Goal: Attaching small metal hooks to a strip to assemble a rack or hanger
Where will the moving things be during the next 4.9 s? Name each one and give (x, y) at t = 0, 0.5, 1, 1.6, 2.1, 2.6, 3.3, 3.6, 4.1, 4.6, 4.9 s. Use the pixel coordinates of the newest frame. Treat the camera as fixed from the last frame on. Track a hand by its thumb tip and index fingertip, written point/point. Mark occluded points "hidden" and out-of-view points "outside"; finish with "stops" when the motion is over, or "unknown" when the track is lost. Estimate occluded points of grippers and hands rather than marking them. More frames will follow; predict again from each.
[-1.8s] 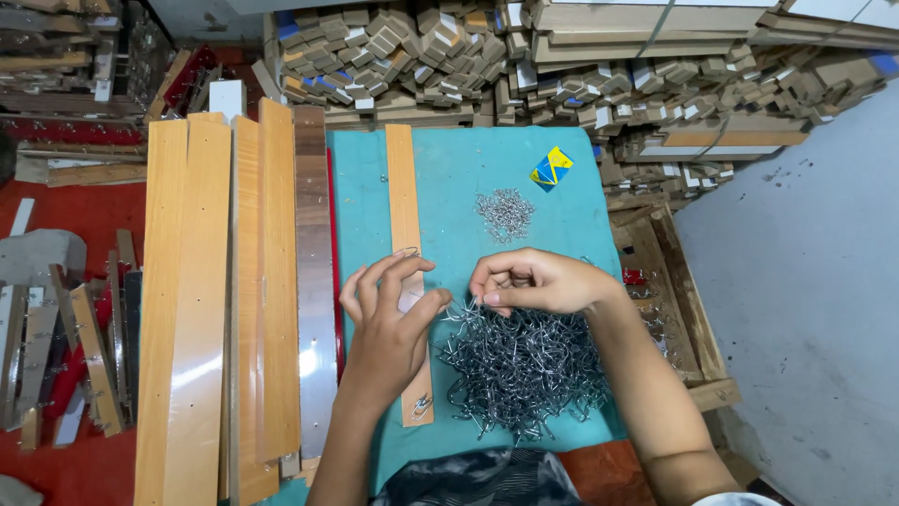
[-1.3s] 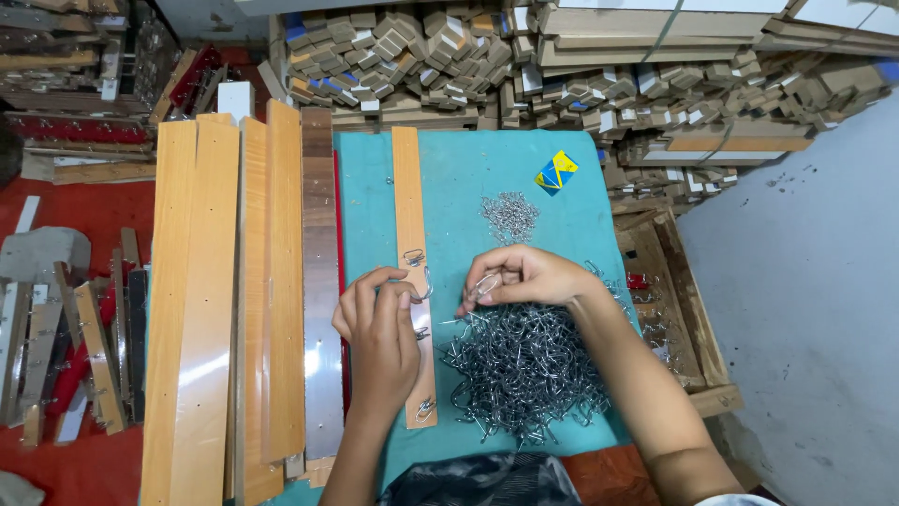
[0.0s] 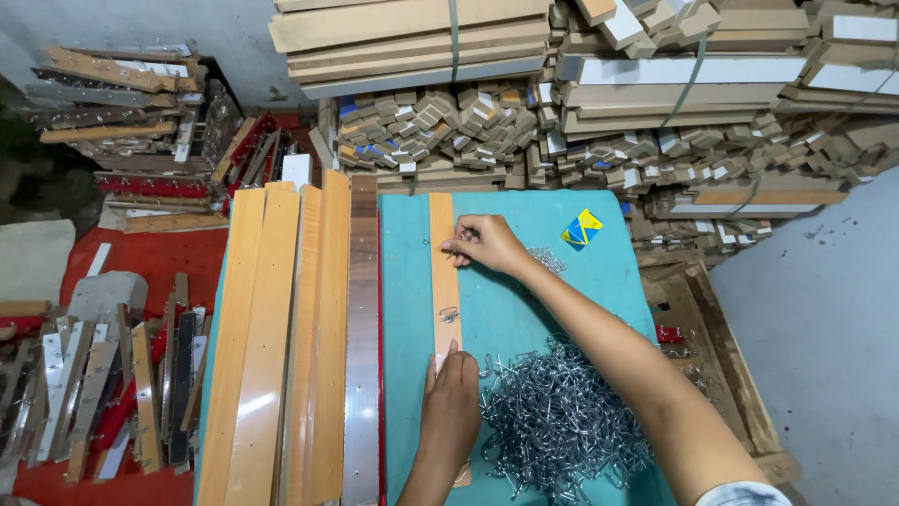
small metal hook: hidden hidden hidden hidden hidden hidden (463, 307) (463, 270) (456, 203) stops
left hand: (454, 387)/(475, 368) (451, 391)/(476, 371) (454, 389)/(475, 368) (455, 388)/(477, 372) (459, 386)/(479, 373) (465, 383)/(481, 372) (445, 321)/(464, 329) (460, 322)/(430, 288) (495, 350)/(455, 304) stops
right hand: (441, 246)/(460, 250) (444, 242)/(459, 249) (442, 242)/(460, 251) (441, 243)/(459, 251) (436, 247)/(460, 249) (436, 253)/(454, 255) (457, 328)/(441, 309) (463, 271)/(466, 270) (457, 199)/(464, 195) stops

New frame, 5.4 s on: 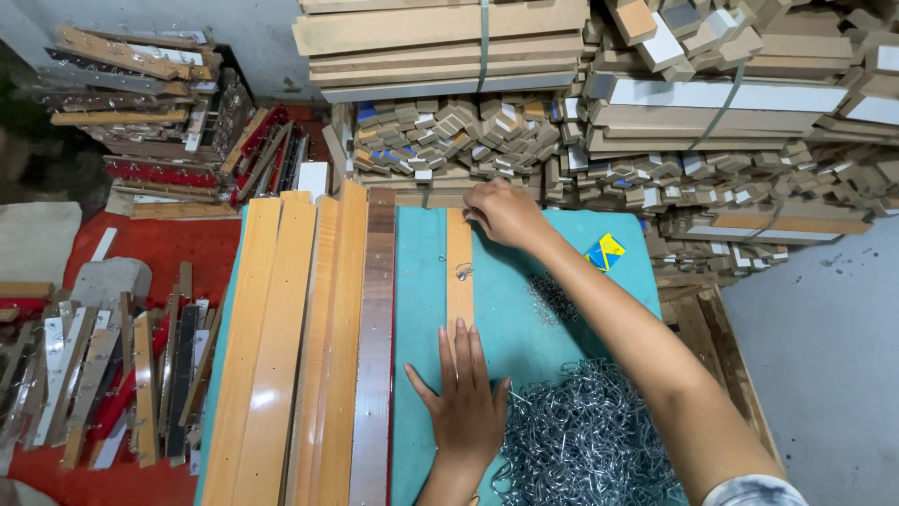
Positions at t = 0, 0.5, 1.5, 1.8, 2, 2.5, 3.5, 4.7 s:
light orange wooden strip: (461, 347) (460, 348) (461, 348) (461, 347) (460, 346) (460, 347) (485, 358) (705, 476)
small metal hook: (464, 271) (464, 271) (464, 271) (464, 271) (464, 271) (464, 271) (497, 282) (805, 448)
small metal hook: (469, 215) (451, 215) (469, 205) (467, 206) (463, 213) (463, 219) (501, 211) outside
left hand: (511, 375)/(473, 329) (510, 376)/(472, 330) (508, 375)/(472, 331) (510, 375)/(473, 329) (510, 375)/(475, 329) (508, 376)/(477, 331) (498, 400)/(470, 348) (522, 494)/(533, 464)
right hand: (474, 210)/(475, 211) (462, 225)/(454, 224) (457, 220)/(471, 211) (458, 224)/(474, 217) (459, 231)/(474, 220) (455, 194)/(455, 194) (493, 187)/(493, 193) outside

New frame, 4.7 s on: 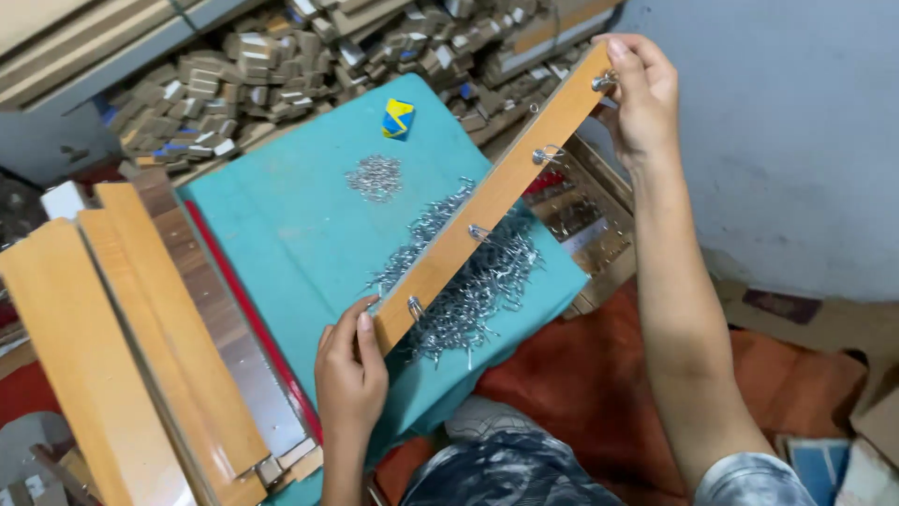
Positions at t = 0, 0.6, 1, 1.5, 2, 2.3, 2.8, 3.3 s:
light orange wooden strip: (480, 218) (612, 206) (568, 143) (533, 145) (522, 158) (516, 164) (508, 190) (514, 197)
small metal hook: (546, 156) (685, 186) (607, 143) (555, 142) (542, 154) (537, 159) (529, 179) (540, 189)
small metal hook: (604, 82) (738, 163) (634, 137) (575, 131) (560, 139) (554, 143) (544, 160) (557, 172)
left hand: (365, 320)/(376, 298) (536, 231)/(519, 219) (519, 147)/(500, 154) (498, 153)/(486, 159) (492, 165)/(481, 179) (486, 170)/(476, 188) (479, 204)/(474, 223) (479, 206)/(473, 225)
right hand: (612, 45)/(600, 48) (753, 144)/(732, 150) (633, 153)/(628, 165) (551, 202)/(551, 193) (533, 211)/(527, 198) (541, 195)/(529, 185) stops

